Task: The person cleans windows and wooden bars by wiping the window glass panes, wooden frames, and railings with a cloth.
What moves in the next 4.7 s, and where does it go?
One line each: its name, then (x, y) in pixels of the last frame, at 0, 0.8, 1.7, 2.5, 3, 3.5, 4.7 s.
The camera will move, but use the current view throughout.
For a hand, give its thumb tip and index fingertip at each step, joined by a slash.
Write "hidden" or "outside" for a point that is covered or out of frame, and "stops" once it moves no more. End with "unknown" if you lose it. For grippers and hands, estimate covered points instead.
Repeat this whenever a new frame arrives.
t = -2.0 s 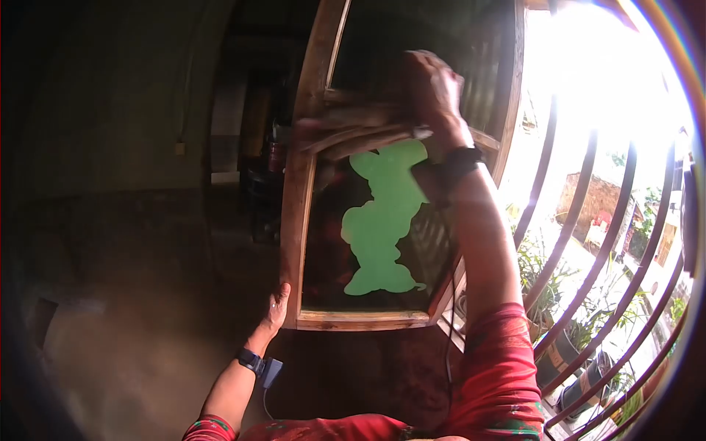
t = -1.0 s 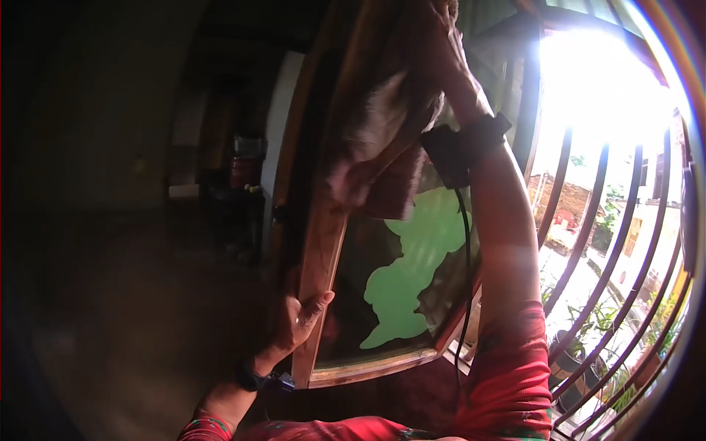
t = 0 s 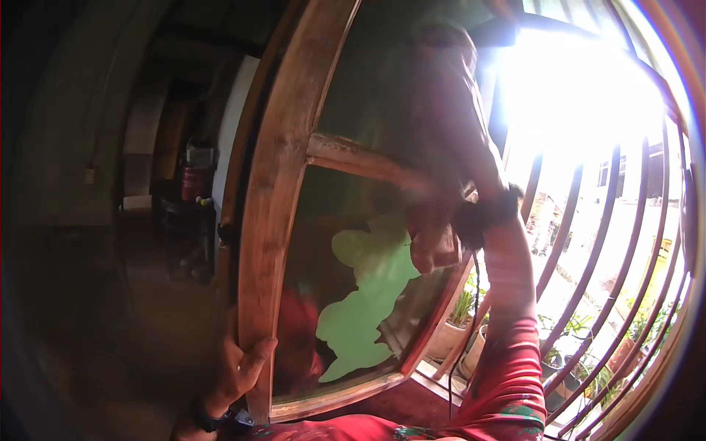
gray-purple cleaning cloth: (436, 154) (478, 171) (355, 153) (424, 340) (404, 403) (283, 413) (428, 376)
wooden window sash with green cartoon sticker: (370, 204) (370, 200) (362, 210) (318, 311) (317, 329) (323, 337) (352, 303)
left hand: (273, 340)/(258, 309) (271, 340)/(257, 316) (252, 329)/(244, 315) (227, 293)/(229, 287) (235, 296)/(222, 279) (247, 372)/(234, 359) outside
right hand: (458, 114)/(463, 92) (500, 126)/(507, 113) (438, 112)/(454, 95) (449, 304)/(465, 295) (418, 396)/(425, 383) (288, 419)/(289, 404) (420, 385)/(419, 379)

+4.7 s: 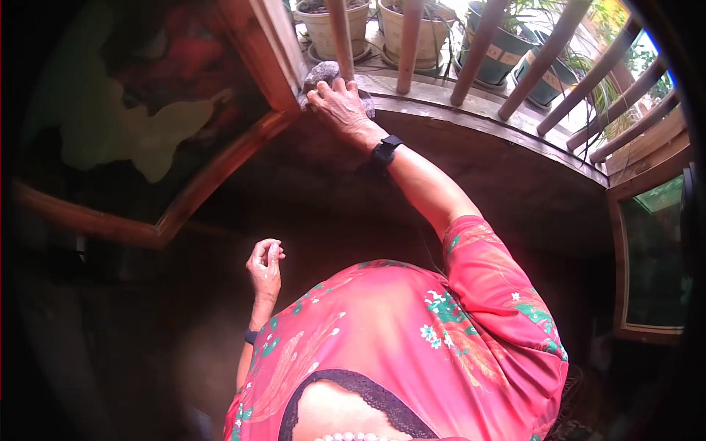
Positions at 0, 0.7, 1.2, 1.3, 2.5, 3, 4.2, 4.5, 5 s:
gray-purple cleaning cloth: (327, 84) (518, 134) (595, 192) (589, 198) (552, 147) (507, 135) (388, 109) (411, 136) (340, 106)
left hand: (276, 241)/(279, 240) (350, 219)/(350, 220) (359, 214)/(357, 216) (371, 206)/(368, 208) (364, 195)/(362, 197) (340, 191)/(338, 192) (298, 194)/(297, 193) (330, 154)/(329, 153) (336, 113)/(362, 113)
right hand: (322, 101)/(316, 93) (528, 145)/(528, 136) (595, 199)/(599, 188) (597, 201)/(598, 191) (547, 156)/(553, 142) (524, 133)/(520, 115) (402, 129)/(391, 99) (425, 129)/(413, 112) (350, 100)/(331, 82)

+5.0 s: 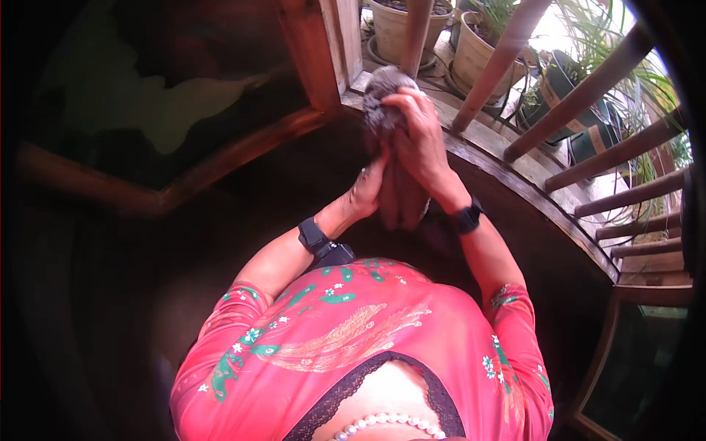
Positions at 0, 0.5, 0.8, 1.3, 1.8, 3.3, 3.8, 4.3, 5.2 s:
gray-purple cleaning cloth: (389, 127) (367, 143) (384, 163) (388, 168) (364, 150) (527, 147) (499, 187) (505, 215) (607, 265)
left hand: (383, 135)/(409, 138) (356, 131)/(379, 132) (367, 138)/(391, 141) (390, 162)/(402, 161) (381, 167)/(387, 166) (490, 151)/(514, 133) (425, 172)/(462, 144) (473, 203)/(497, 195) (549, 223)/(567, 203)
right hand: (404, 125)/(388, 98) (355, 105)/(347, 96) (356, 114)/(356, 111) (381, 128)/(385, 117) (363, 110)/(356, 95) (543, 129)/(589, 123) (563, 191)/(587, 164) (530, 220)/(534, 207) (601, 260)/(609, 252)

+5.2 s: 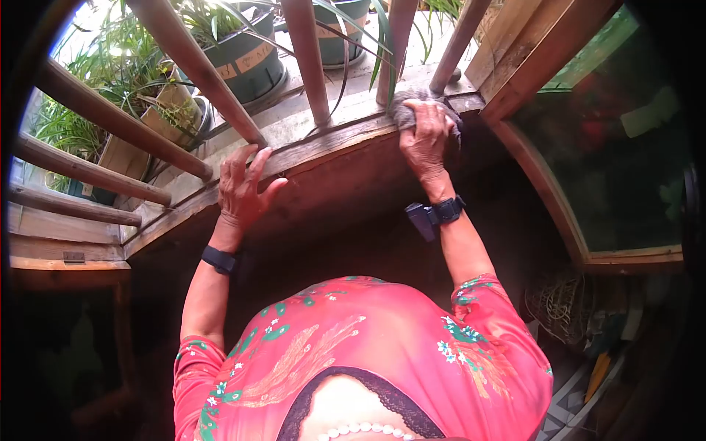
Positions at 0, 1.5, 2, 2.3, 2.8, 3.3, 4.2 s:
gray-purple cleaning cloth: (425, 114) (455, 103) (442, 166) (448, 182) (444, 202) (464, 155) (469, 160)
left hand: (283, 176)/(268, 146) (285, 187)/(269, 157) (283, 185)/(270, 162) (381, 233)/(372, 187) (413, 174)/(420, 158) (481, 104)/(494, 82) (474, 101)/(473, 96)
right hand: (412, 117)/(408, 100) (466, 101)/(458, 93) (484, 139)/(481, 127) (487, 169)/(478, 151) (489, 199)/(488, 185) (484, 164)/(479, 149) (475, 182)/(473, 170)

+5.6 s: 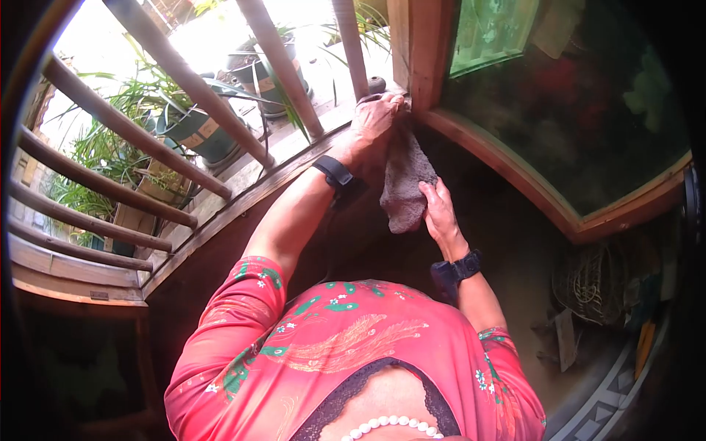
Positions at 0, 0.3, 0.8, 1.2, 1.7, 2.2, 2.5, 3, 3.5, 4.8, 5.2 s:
gray-purple cleaning cloth: (405, 171) (390, 173) (325, 200) (388, 177) (404, 172) (341, 207) (314, 207) (329, 180) (363, 197) (404, 171) (398, 169)
left hand: (397, 108)/(394, 99) (377, 136)/(372, 114) (296, 180)/(295, 156) (368, 137)/(381, 106) (400, 118)/(402, 93) (300, 186)/(304, 150) (271, 171)/(268, 140) (310, 148)/(296, 127) (347, 160)/(340, 128) (401, 111)/(403, 98) (394, 121)/(394, 99)
right hand: (421, 180)/(418, 166) (408, 183)/(404, 171) (356, 193)/(353, 188) (410, 180)/(406, 170) (425, 180)/(423, 172) (365, 208)/(365, 200) (346, 205)/(347, 197) (359, 188)/(359, 182) (397, 189)/(393, 183) (422, 187)/(425, 175) (412, 186)/(419, 177)

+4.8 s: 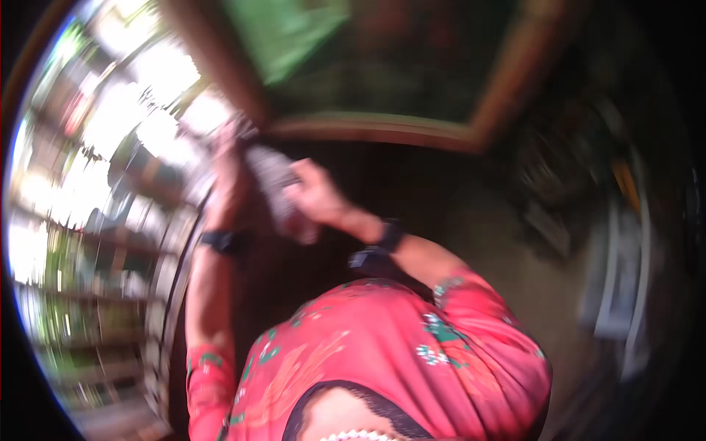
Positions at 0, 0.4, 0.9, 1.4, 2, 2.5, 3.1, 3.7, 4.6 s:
gray-purple cleaning cloth: (270, 182) (274, 182) (278, 183) (277, 198) (283, 185) (280, 195) (267, 222) (281, 198) (227, 225)
left hand: (240, 133)/(239, 121) (250, 145)/(241, 127) (248, 155)/(245, 129) (246, 171)/(241, 146) (254, 151)/(248, 124) (245, 173)/(244, 142) (235, 209)/(235, 202) (274, 210)/(271, 182) (233, 227)/(207, 207)
right hand: (290, 185)/(288, 173) (291, 189)/(292, 177) (307, 197)/(305, 185) (310, 213)/(306, 200) (305, 197)/(305, 182) (313, 211)/(309, 197) (304, 225)/(296, 217) (297, 198)/(291, 190) (430, 261)/(426, 255)

